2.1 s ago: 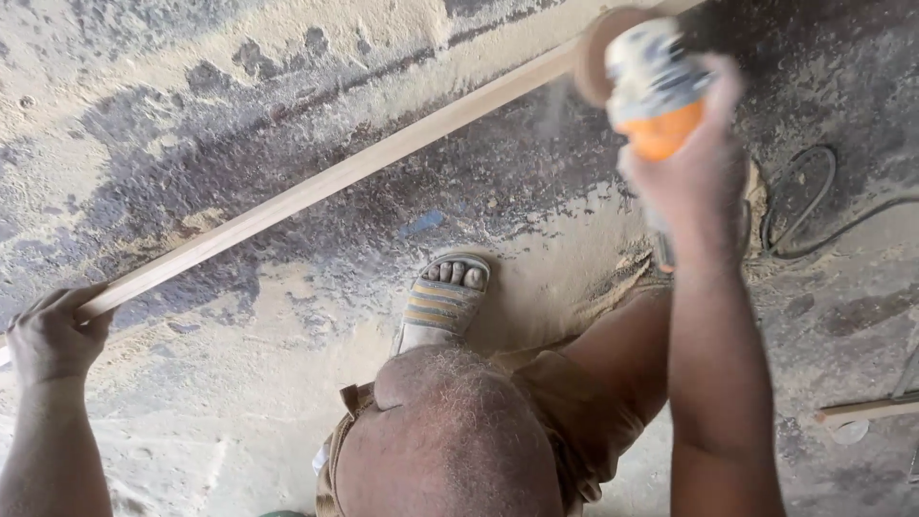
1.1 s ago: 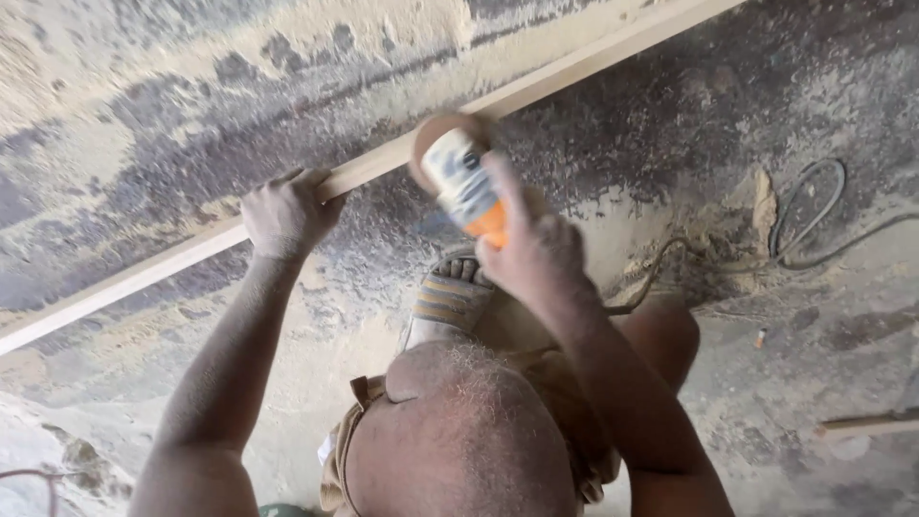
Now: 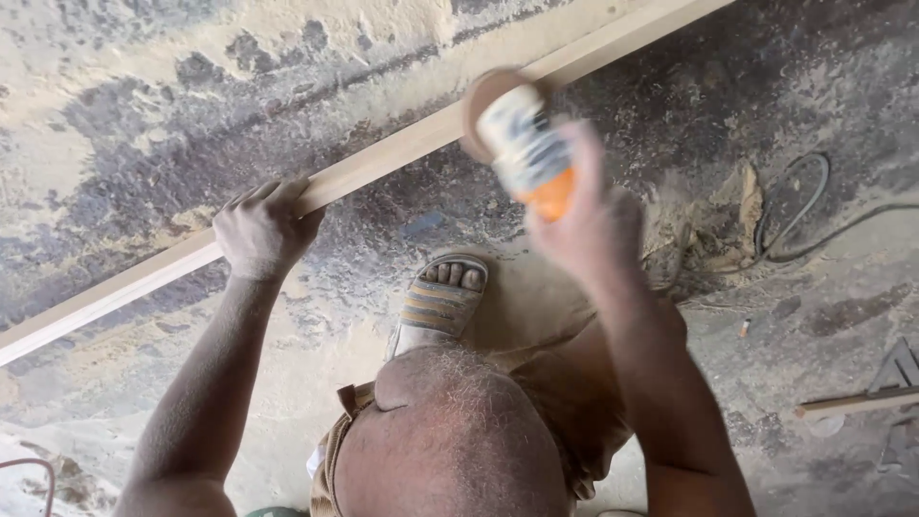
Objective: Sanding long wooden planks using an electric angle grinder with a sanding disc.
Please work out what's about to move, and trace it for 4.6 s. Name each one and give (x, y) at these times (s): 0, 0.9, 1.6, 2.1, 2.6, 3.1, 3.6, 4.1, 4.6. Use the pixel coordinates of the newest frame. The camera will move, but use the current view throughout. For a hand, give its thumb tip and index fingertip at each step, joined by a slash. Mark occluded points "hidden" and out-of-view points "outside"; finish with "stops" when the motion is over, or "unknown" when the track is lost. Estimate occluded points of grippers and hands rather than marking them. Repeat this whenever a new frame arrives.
orange and grey angle grinder: (540, 175) (457, 227) (664, 114) (537, 178) (757, 192) (467, 230) (809, 67) (546, 171) (799, 114)
long pale wooden plank: (381, 158) (340, 188) (362, 170) (365, 172) (393, 161) (361, 178) (378, 168) stops
left hand: (315, 186)/(311, 183) (119, 306)/(120, 286) (124, 301)/(118, 288) (120, 304)/(115, 287) (77, 338)/(46, 313) (326, 218)/(324, 195) (321, 201)/(322, 190) stops
right hand: (542, 196)/(559, 127) (481, 245)/(476, 182) (640, 151)/(703, 71) (549, 203)/(564, 130) (714, 208)/(831, 133) (493, 252)/(477, 183) (769, 95)/(882, 19) (570, 192)/(569, 124) (778, 91)/(832, 51)

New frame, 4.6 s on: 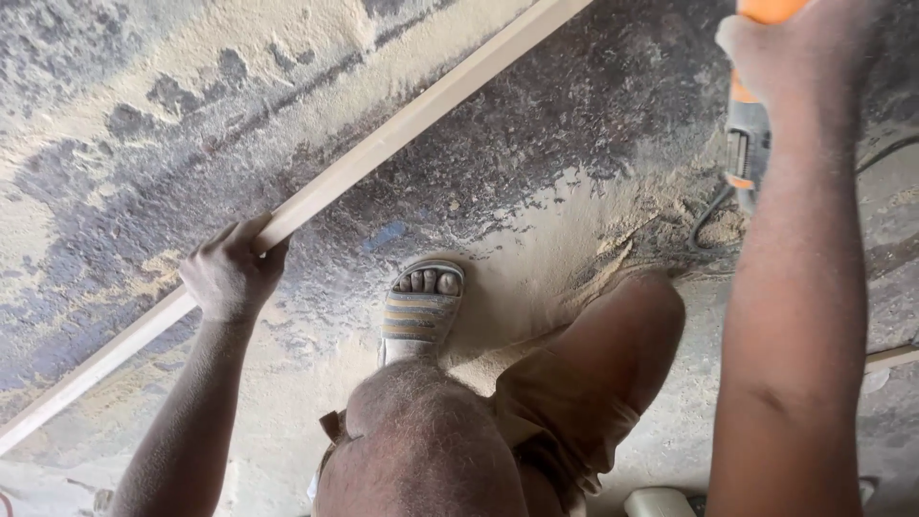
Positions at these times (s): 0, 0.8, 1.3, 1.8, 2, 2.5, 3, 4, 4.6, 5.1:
orange and grey angle grinder: (754, 65) (708, 61) (634, 80) (645, 95) (770, 36) (760, 219) (755, 263) (730, 319) (619, 307) (462, 262)
long pale wooden plank: (330, 184) (327, 201) (316, 209) (324, 206) (322, 203) (359, 191) (433, 169) (547, 74) (520, 96) (561, 65)
left hand: (278, 225)/(275, 220) (188, 307)/(172, 298) (188, 306)/(173, 302) (188, 308)/(174, 300) (190, 307)/(173, 301) (274, 263)/(258, 257) (195, 327)/(96, 265) (489, 114)/(486, 117) (245, 262)/(217, 241) (385, 170)/(382, 147)
right hand: (728, 42)/outside (689, 102)/(760, 2) (622, 115)/(666, 25) (635, 132)/(672, 35) (735, 74)/(813, 2) (723, 227)/(842, 180) (711, 273)/(853, 243) (676, 323)/(836, 295) (590, 320)/(682, 270) (450, 289)/(473, 219)

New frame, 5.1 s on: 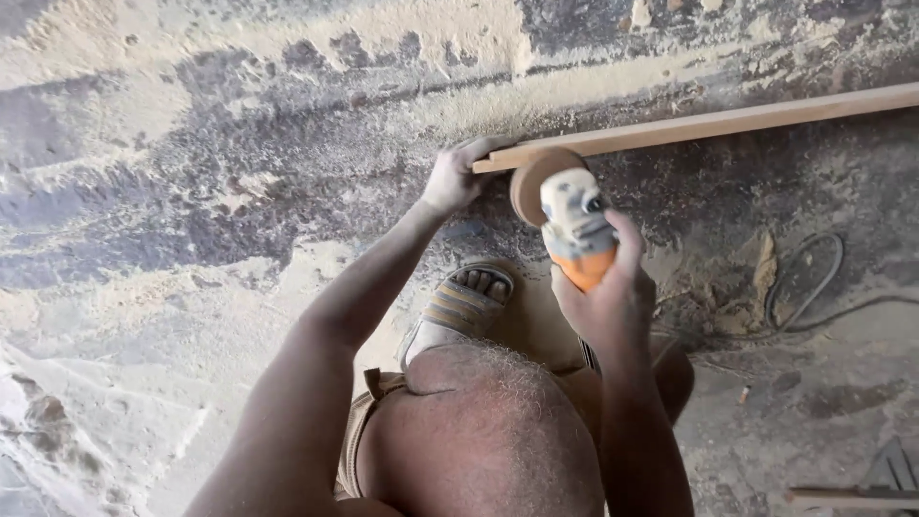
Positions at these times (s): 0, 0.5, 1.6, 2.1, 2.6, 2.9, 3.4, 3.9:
orange and grey angle grinder: (582, 247) (589, 219) (687, 192) (753, 188) (757, 225) (519, 237) (670, 206) (483, 231)
long pale wooden plank: (696, 126) (692, 125) (748, 117) (661, 131) (651, 139) (630, 149) (590, 145) (585, 148)
left hand: (499, 167)/(508, 146) (508, 167)/(515, 150) (497, 157)/(517, 140) (505, 153)/(518, 142) (356, 190)/(356, 169) (347, 222)/(321, 143) (386, 181)/(384, 175) (377, 192)/(382, 172)
right hand: (558, 269)/(608, 213) (578, 244)/(612, 184) (664, 221)/(720, 166) (733, 220)/(790, 159) (720, 232)/(807, 189) (528, 262)/(533, 209) (650, 234)/(704, 176) (505, 259)/(505, 199)

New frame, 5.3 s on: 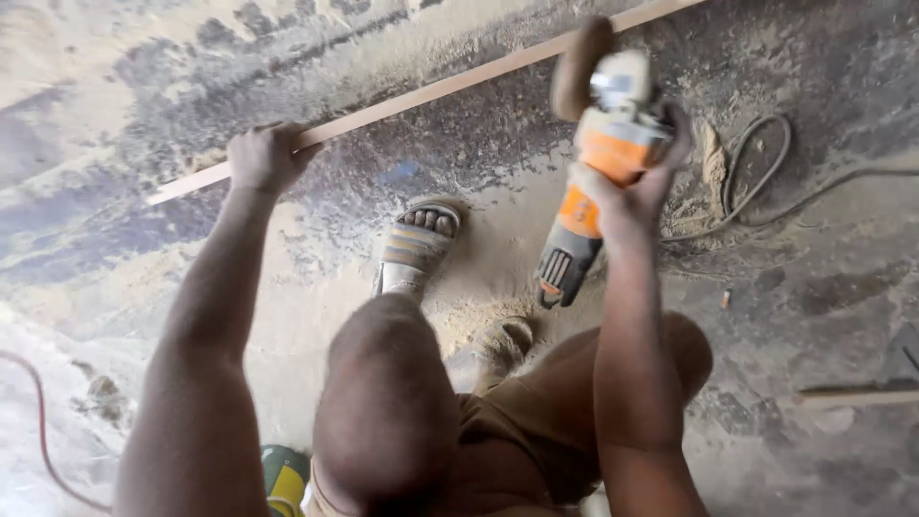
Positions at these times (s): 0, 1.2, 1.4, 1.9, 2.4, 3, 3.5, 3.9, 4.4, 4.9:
orange and grey angle grinder: (606, 161) (550, 173) (511, 148) (662, 100) (606, 107) (461, 160) (600, 124) (423, 180) (722, 102) (526, 143)
long pale wooden plank: (445, 88) (438, 121) (443, 121) (459, 111) (446, 114) (408, 139) (430, 135) (454, 127) (440, 130) (449, 133)
left hand: (312, 148)/(303, 136) (370, 148)/(358, 122) (380, 140)/(362, 156) (373, 137)/(369, 145) (371, 138)/(368, 146) (305, 173)/(302, 166) (259, 196)/(253, 192) (256, 203)/(253, 190) (261, 198)/(252, 196) (384, 148)/(390, 157)
right hand: (574, 154)/(670, 97) (542, 199)/(585, 133) (521, 178)/(543, 108) (644, 132)/(705, 52) (602, 141)/(633, 70) (486, 183)/(484, 121) (588, 159)/(633, 87) (454, 201)/(442, 142) (703, 123)/(763, 54) (541, 178)/(559, 111)

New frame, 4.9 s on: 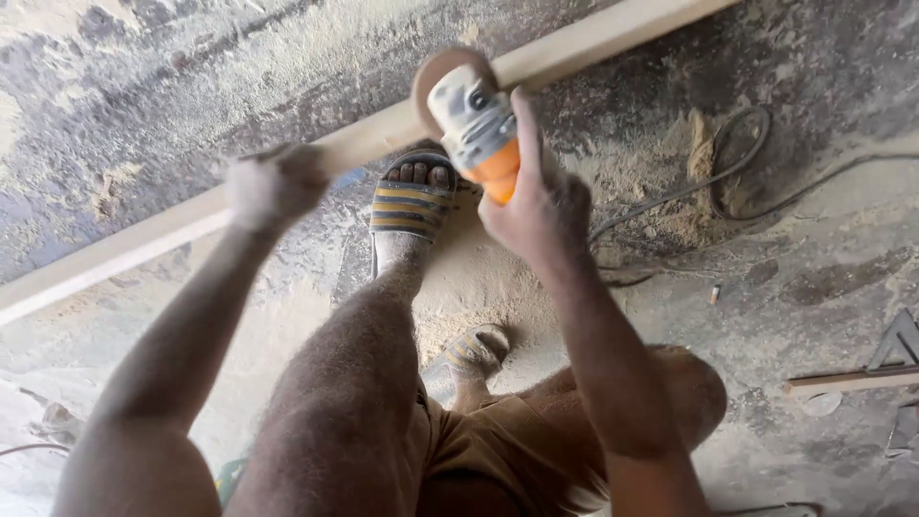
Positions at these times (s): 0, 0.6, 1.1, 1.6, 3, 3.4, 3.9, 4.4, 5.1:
orange and grey angle grinder: (484, 144) (488, 210) (414, 196) (605, 96) (437, 185) (710, 101) (495, 163) (543, 207) (573, 146)
long pale wooden plank: (381, 134) (376, 124) (362, 136) (371, 129) (348, 152) (343, 154) (303, 181) (223, 218) (360, 144)
left hand: (308, 150)/(319, 159) (192, 216)/(193, 197) (267, 183)/(263, 172) (273, 166)/(262, 177) (174, 235)/(165, 220) (157, 243)/(148, 232) (157, 253)/(153, 233) (327, 174)/(325, 169) (241, 193)/(246, 183)
right hand: (507, 188)/(526, 100) (477, 246)/(519, 160) (448, 226)/(436, 147) (582, 141)/(658, 49) (466, 214)/(464, 139) (689, 143)/(757, 51) (498, 198)/(528, 116) (514, 211)/(577, 187) (579, 174)/(608, 104)

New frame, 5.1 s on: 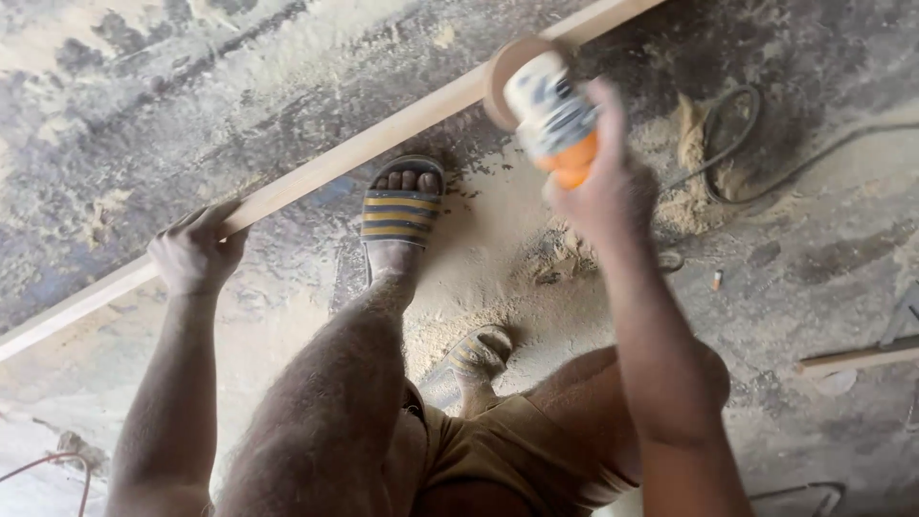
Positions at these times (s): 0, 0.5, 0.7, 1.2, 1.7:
orange and grey angle grinder: (560, 136) (756, 51) (580, 101) (825, 59) (771, 54)
right hand: (569, 164)/(591, 91) (712, 94)/(804, 11) (589, 144)/(617, 52) (769, 62)/(839, 15) (732, 72)/outside

